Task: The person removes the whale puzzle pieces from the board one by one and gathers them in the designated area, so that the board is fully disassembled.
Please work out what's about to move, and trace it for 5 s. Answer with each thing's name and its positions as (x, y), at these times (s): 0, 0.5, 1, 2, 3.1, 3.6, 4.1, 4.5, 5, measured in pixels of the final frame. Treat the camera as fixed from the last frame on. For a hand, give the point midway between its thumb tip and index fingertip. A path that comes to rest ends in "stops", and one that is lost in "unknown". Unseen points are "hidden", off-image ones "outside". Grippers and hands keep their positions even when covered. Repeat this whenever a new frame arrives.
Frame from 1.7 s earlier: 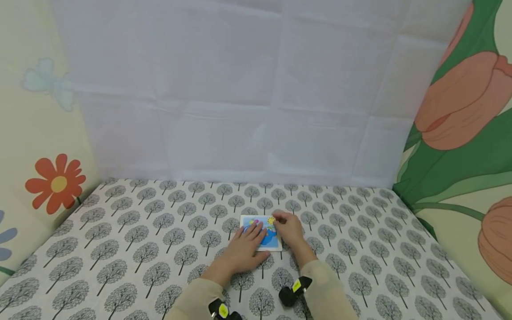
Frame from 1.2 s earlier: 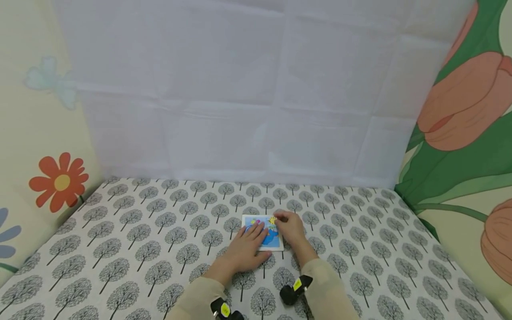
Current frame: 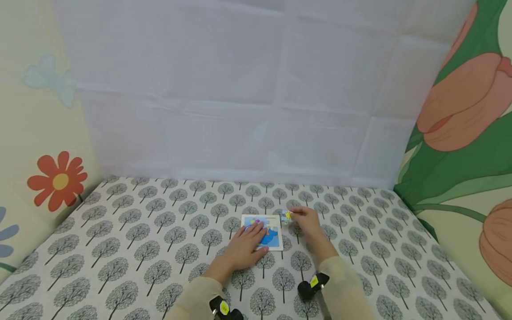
puzzle piece with yellow sun: (286, 216) (304, 214) (320, 213) (337, 215) (343, 218) stops
right hand: (274, 211) (291, 209) (306, 207) (322, 208) (330, 212) (330, 212) (332, 211) (324, 208) (308, 206)

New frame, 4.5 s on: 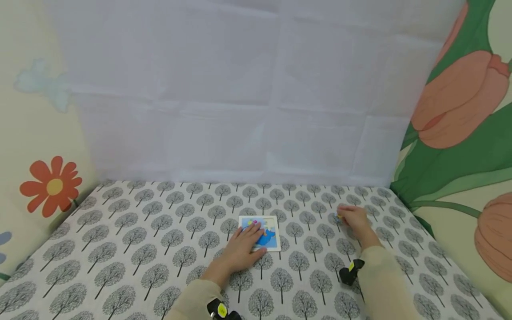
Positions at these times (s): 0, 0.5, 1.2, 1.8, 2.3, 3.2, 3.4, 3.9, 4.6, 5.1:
right hand: (321, 207) (305, 206) (270, 211) (252, 218) stops

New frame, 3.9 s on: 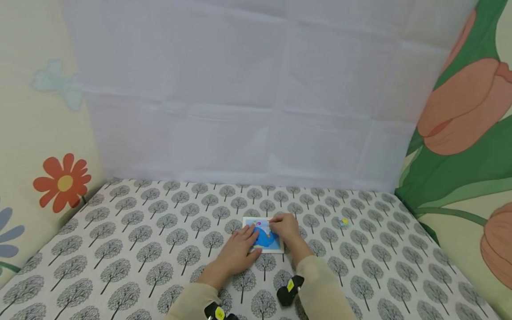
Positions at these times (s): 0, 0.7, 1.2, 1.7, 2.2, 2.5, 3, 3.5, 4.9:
puzzle piece with purple spot: (262, 223) (262, 222) (262, 222) (262, 223) (262, 223) (263, 222) (263, 222) (265, 221) (307, 208)
right hand: (253, 222) (253, 221) (253, 221) (254, 221) (254, 221) (254, 221) (254, 222) (256, 219) (298, 206)

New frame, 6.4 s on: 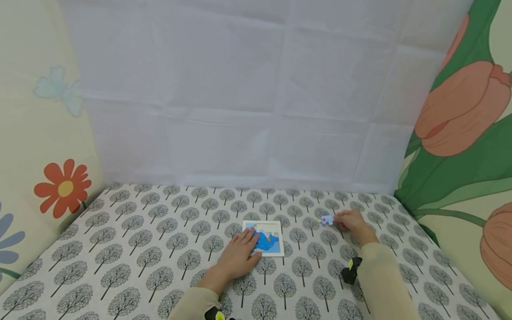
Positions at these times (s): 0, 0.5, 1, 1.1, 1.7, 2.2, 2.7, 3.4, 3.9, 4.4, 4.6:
right hand: (316, 217) (316, 218) (317, 219) (317, 219) (319, 216) (318, 208) (307, 206) (286, 207) (266, 213) (249, 219) (245, 219)

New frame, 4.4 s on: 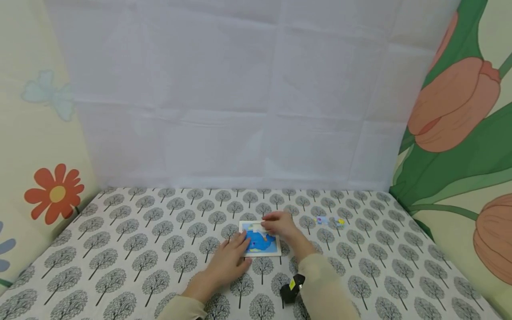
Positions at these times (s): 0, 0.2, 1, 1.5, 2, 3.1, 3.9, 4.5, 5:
light blue corner puzzle piece: (248, 228) (248, 228) (248, 228) (248, 228) (248, 228) (247, 227) (252, 222) (273, 214) (291, 209)
right hand: (246, 219) (242, 220) (238, 224) (238, 224) (238, 223) (234, 221) (239, 216) (260, 207) (277, 204)

